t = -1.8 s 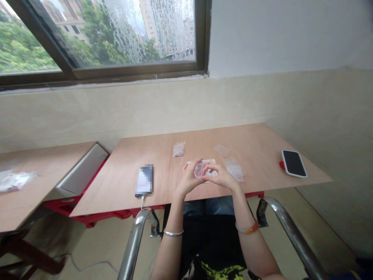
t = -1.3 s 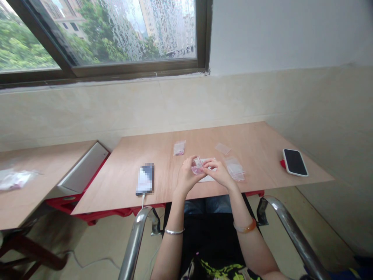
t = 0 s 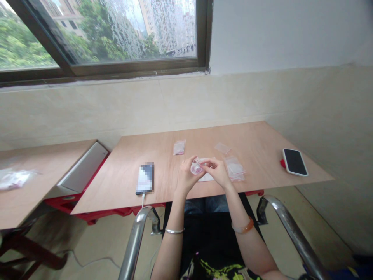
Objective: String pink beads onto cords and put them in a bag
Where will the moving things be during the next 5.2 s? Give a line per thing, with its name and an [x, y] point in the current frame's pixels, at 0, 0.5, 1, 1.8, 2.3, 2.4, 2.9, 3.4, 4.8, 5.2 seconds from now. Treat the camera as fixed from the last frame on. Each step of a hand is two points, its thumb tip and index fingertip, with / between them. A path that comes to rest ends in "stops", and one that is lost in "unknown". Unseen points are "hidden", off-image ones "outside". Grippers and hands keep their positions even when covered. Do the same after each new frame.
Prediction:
left hand: [205, 170]/[199, 157] [204, 170]/[197, 157] [202, 168]/[198, 157] [202, 170]/[199, 161] [198, 166]/[191, 158] [198, 166]/[191, 159] [199, 169]/[193, 161] [203, 171]/[198, 162] [201, 170]/[197, 162] [200, 170]/[196, 161]
right hand: [202, 166]/[200, 164] [205, 162]/[205, 160] [207, 172]/[207, 171] [204, 161]/[202, 161] [209, 170]/[207, 167] [208, 171]/[207, 167] [211, 164]/[210, 165] [208, 158]/[205, 157] [205, 159]/[204, 159] [209, 158]/[206, 157]

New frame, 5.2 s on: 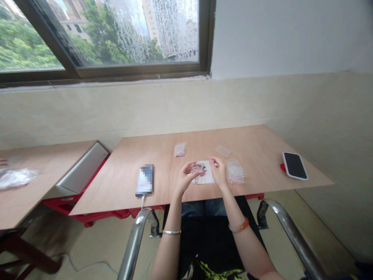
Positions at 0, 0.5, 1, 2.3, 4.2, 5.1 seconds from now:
right hand: [210, 160]/[207, 159] [203, 178]/[203, 175] [206, 168]/[206, 169] [201, 177]/[201, 176] [205, 169]/[205, 171] [208, 165]/[206, 164]

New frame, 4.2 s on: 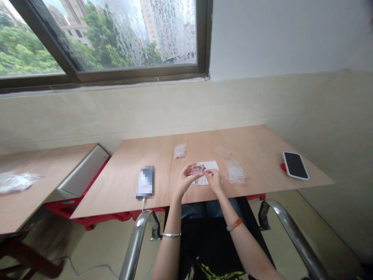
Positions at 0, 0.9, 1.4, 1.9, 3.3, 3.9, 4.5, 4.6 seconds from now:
left hand: [201, 174]/[198, 164] [199, 174]/[195, 164] [199, 173]/[196, 164] [199, 173]/[195, 164] [200, 170]/[193, 162] [195, 166]/[195, 167] [198, 167]/[198, 170] [199, 167]/[199, 170]

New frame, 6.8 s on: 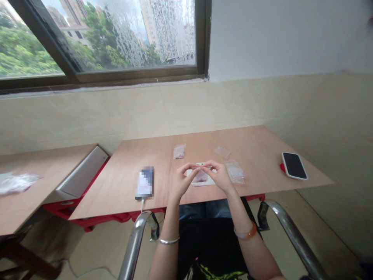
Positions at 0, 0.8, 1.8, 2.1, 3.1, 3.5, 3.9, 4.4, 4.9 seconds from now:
small clear zip bag with pink beads: [200, 173] [198, 174] [178, 151] stops
small clear zip bag: [221, 152] [221, 152] [221, 152] [221, 152] [221, 152] [214, 153] [205, 154] [201, 165] [198, 164]
left hand: [199, 168]/[199, 169] [195, 167]/[197, 168] [176, 154]/[175, 152] [174, 156]/[173, 152] [177, 155]/[175, 152] [186, 156]/[186, 152] [208, 167]/[210, 153] [198, 166]/[200, 163] [196, 168]/[197, 168]
right hand: [202, 167]/[201, 168] [202, 167]/[200, 166] [179, 148]/[178, 147] [176, 152]/[175, 150] unknown

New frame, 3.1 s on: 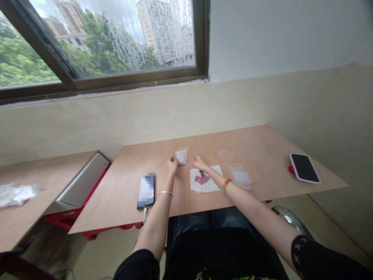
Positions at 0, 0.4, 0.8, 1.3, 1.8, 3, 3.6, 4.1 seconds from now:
small clear zip bag: [226, 155] [218, 157] [209, 159] [206, 172] [202, 172] [205, 175] [206, 174] [208, 182]
left hand: [179, 160]/[177, 156] [189, 161]/[188, 157] [213, 173]/[215, 159] [202, 173]/[205, 170] [200, 176]/[201, 175] [202, 178]/[204, 175] [205, 180]/[207, 172] [212, 186]/[211, 171]

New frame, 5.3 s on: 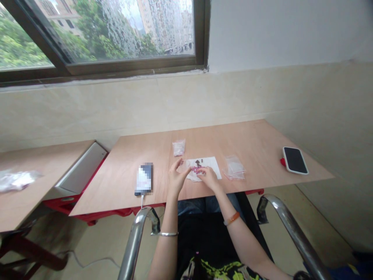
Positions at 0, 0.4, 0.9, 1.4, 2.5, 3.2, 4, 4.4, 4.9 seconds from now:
small clear zip bag: [186, 167] [187, 168] [192, 167] [191, 169] [192, 169] stops
left hand: [192, 167]/[184, 158] [192, 167]/[187, 161] [199, 172]/[192, 162] [196, 169]/[190, 160] [198, 171]/[192, 161] [200, 172]/[195, 163] stops
right hand: [199, 176]/[197, 172] [198, 174]/[197, 174] [201, 163]/[199, 163] [201, 170]/[200, 169] [204, 165]/[203, 166] [203, 168]/[202, 167] [203, 171]/[203, 170] [201, 172]/[202, 172] [199, 164]/[199, 164]

